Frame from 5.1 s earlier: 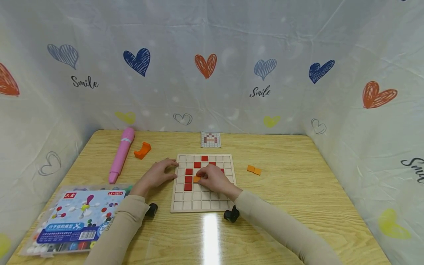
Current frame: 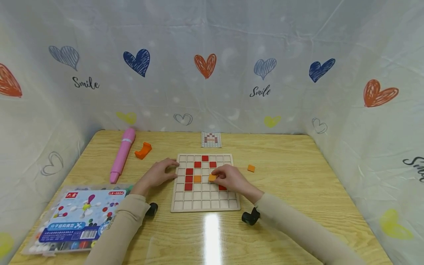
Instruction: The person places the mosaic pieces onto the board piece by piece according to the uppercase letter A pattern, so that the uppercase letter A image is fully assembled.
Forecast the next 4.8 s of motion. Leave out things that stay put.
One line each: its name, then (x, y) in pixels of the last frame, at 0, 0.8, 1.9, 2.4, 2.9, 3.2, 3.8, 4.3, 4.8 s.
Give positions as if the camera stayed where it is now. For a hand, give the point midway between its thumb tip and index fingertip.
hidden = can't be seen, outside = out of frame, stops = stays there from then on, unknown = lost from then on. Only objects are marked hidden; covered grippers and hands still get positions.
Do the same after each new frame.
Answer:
right hand: (211, 178) (205, 179) (205, 178) (229, 172) (261, 174) (260, 171) (251, 169) stops

